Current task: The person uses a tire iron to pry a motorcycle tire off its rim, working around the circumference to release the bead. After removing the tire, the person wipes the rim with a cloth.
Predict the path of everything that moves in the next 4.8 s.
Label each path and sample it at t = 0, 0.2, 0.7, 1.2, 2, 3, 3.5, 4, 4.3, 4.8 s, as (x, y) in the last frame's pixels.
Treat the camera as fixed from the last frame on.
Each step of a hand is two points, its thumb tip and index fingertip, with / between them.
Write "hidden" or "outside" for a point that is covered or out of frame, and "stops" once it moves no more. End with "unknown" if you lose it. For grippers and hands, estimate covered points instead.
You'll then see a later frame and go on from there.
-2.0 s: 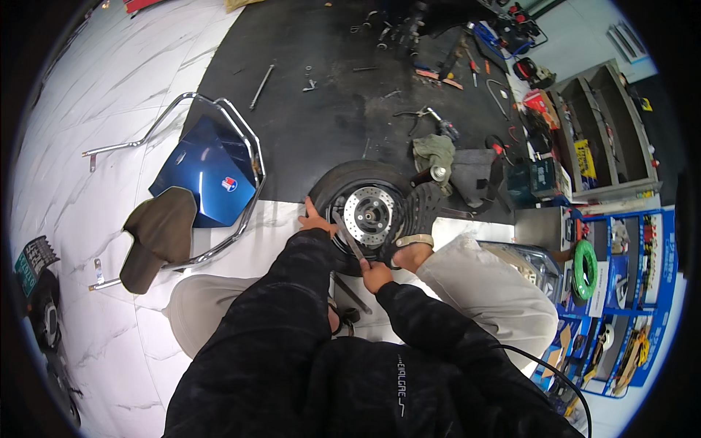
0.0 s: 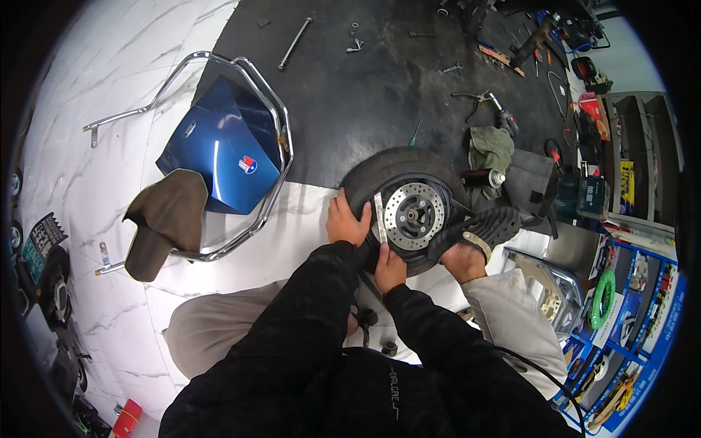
motorcycle wheel with black tire and brake disc: (407, 211) (407, 211) (407, 211) (407, 211) (402, 211) (407, 217) (405, 234) (402, 231) (408, 238) (408, 238)
flat silver tire iron: (381, 226) (381, 225) (394, 220) (407, 203) (419, 226) (418, 209) (416, 240) (411, 264) (419, 254) (434, 254)
left hand: (367, 205)/(341, 188) (370, 210)/(342, 185) (367, 204)/(342, 184) (370, 202)/(344, 184) (366, 205)/(340, 185) (370, 221)/(338, 204) (377, 269)/(344, 263) (376, 270)/(347, 272) (401, 262)/(395, 248) (430, 258)/(432, 246)
right hand: (382, 244)/(380, 259) (381, 241)/(379, 256) (396, 232)/(404, 246) (422, 228)/(417, 219) (477, 217)/(452, 212) (486, 193)/(474, 213) (465, 201)/(459, 219) (459, 244)/(451, 257) (461, 231)/(457, 244) (460, 231)/(457, 248)

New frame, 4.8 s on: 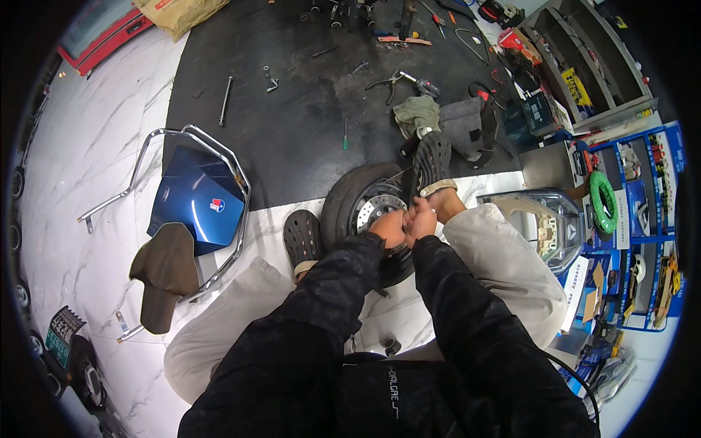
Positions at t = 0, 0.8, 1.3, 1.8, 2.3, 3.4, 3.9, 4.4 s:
flat silver tire iron: (404, 227) (387, 246) (334, 272) (312, 288) (336, 275) (319, 268) (323, 274) (338, 257)
left hand: (404, 232)/(402, 222) (399, 248)/(401, 239) (354, 267)/(353, 262) (298, 243)/(306, 260) (331, 274)/(314, 277) (298, 273)/(282, 274) (300, 268)/(283, 265) (286, 269)/(276, 261)
right hand: (416, 196)/(420, 211) (398, 219)/(389, 236) (312, 254)/(319, 263) (304, 267)/(314, 268) (331, 271)/(334, 251) (385, 252)/(407, 251) (371, 262)/(390, 253) (369, 267)/(379, 264)

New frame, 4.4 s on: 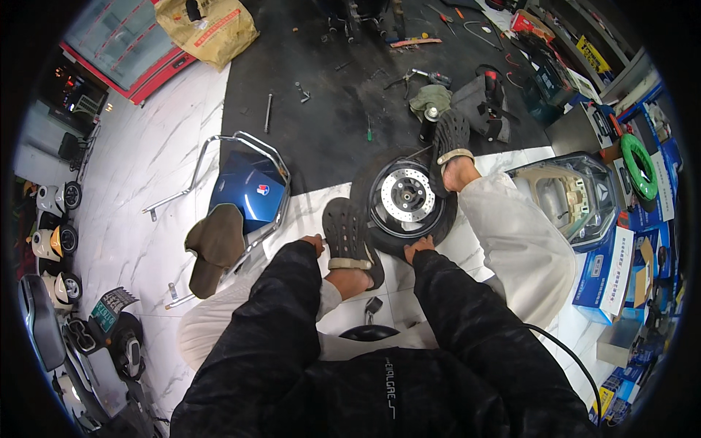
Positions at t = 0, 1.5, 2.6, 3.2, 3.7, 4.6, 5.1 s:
flat steel tire iron: (414, 267) (414, 267) (389, 286) (381, 285) (430, 266) (398, 174) (403, 188)
left hand: (325, 249)/(317, 243) (330, 253)/(326, 255) (360, 272)/(357, 270) (343, 246)/(338, 241) (343, 140)/(340, 134) (335, 163)/(335, 160) (379, 197)/(362, 172)
right hand: (404, 247)/(415, 246) (425, 265)/(434, 265) (386, 289)/(402, 287) (404, 300)/(410, 296) (454, 265)/(458, 259) (423, 199)/(419, 208) (417, 215)/(418, 230)

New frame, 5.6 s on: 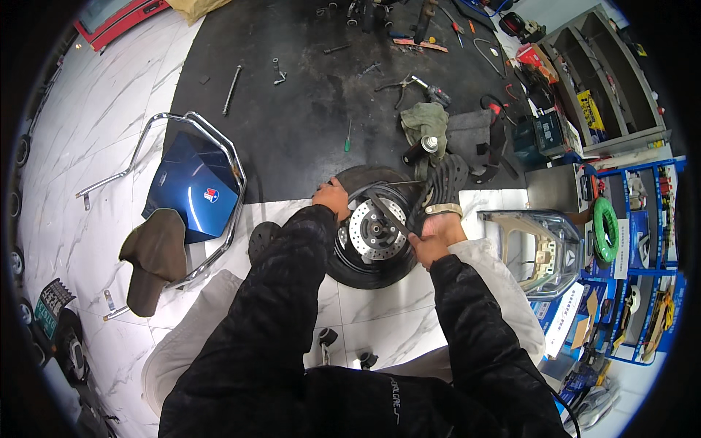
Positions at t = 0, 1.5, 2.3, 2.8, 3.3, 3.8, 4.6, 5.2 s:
motorcycle wheel with black tire and brake disc: (372, 227) (374, 232) (375, 236) (369, 225) (371, 239) (373, 244) (369, 240) (362, 247)
flat steel tire iron: (395, 221) (466, 243) (483, 135) (475, 163) (433, 177) (415, 214) (415, 227) (396, 243)
left hand: (344, 210)/(331, 179) (315, 219)/(301, 204) (347, 266)/(343, 251) (388, 255)/(385, 232) (381, 264)/(383, 251) (350, 246)/(344, 225) (334, 239)/(301, 216) (329, 229)/(324, 190)
right hand: (409, 235)/(412, 253) (485, 302)/(471, 312) (490, 187)/(481, 200) (496, 222)/(488, 235) (461, 216)/(463, 225) (439, 235)/(448, 237) (434, 241)/(442, 247) (408, 255)/(412, 267)

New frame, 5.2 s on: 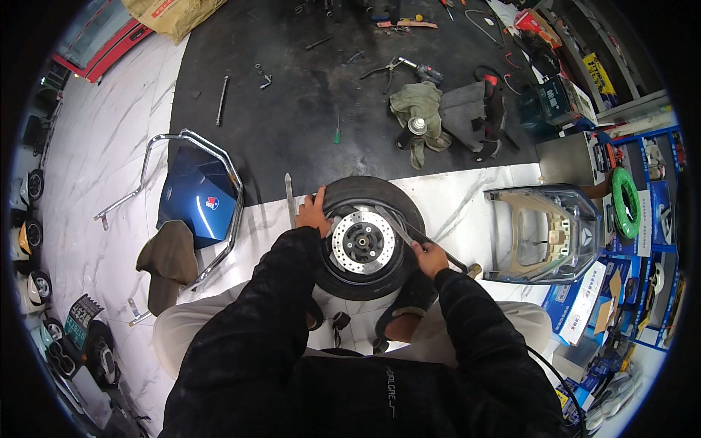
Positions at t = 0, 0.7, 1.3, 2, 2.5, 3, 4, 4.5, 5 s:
motorcycle wheel with black tire and brake disc: (364, 238) (365, 233) (357, 218) (376, 223) stops
flat steel tire iron: (400, 230) (400, 283) (347, 316) (419, 269) (415, 245) (413, 228) (403, 210) (405, 213) (400, 236)
dark tire iron: (438, 251) (438, 251) (438, 251) (438, 251) (438, 251) (438, 251) (438, 251) (438, 251) (424, 213)
left hand: (331, 222)/(322, 185) (336, 209)/(318, 187) (352, 191)/(338, 169) (327, 221)/(311, 200) (342, 228)/(313, 199) (339, 228)/(315, 196) (341, 232)/(315, 199) (343, 226)/(320, 192) (344, 224)/(322, 189)
right hand: (412, 242)/(419, 254) (426, 274)/(430, 284) (354, 260)/(363, 262) (427, 251)/(433, 259) (416, 247)/(423, 254) (422, 238)/(429, 247) (418, 221)/(420, 236) (420, 219)/(423, 235) (442, 220)/(448, 215)

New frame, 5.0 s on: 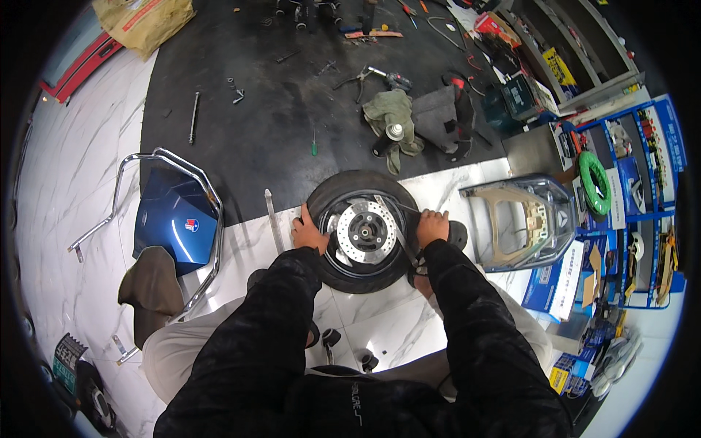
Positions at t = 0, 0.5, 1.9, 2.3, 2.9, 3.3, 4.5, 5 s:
motorcycle wheel with black tire and brake disc: (363, 231) (355, 234) (351, 243) (353, 242) (352, 244) (350, 242) (344, 251) (341, 249)
flat steel tire iron: (396, 230) (396, 230) (396, 230) (396, 230) (396, 230) (400, 247) (375, 288) (380, 289)
dark tire iron: (418, 212) (426, 212) (422, 234) (459, 193) (403, 204) (407, 217) stops
left hand: (327, 236)/(301, 203) (318, 235)/(295, 202) (386, 244)/(379, 221) (383, 234)/(371, 213) (324, 236)/(302, 218) (351, 252)/(327, 222) (346, 256)/(327, 226) (340, 253)/(322, 222)
right hand: (422, 222)/(427, 216) (422, 217)/(431, 212) (428, 250)/(432, 251) (464, 211)/(472, 217) (401, 234)/(409, 235) (373, 269)/(386, 263) (381, 261)/(386, 283) (370, 258)/(371, 274)

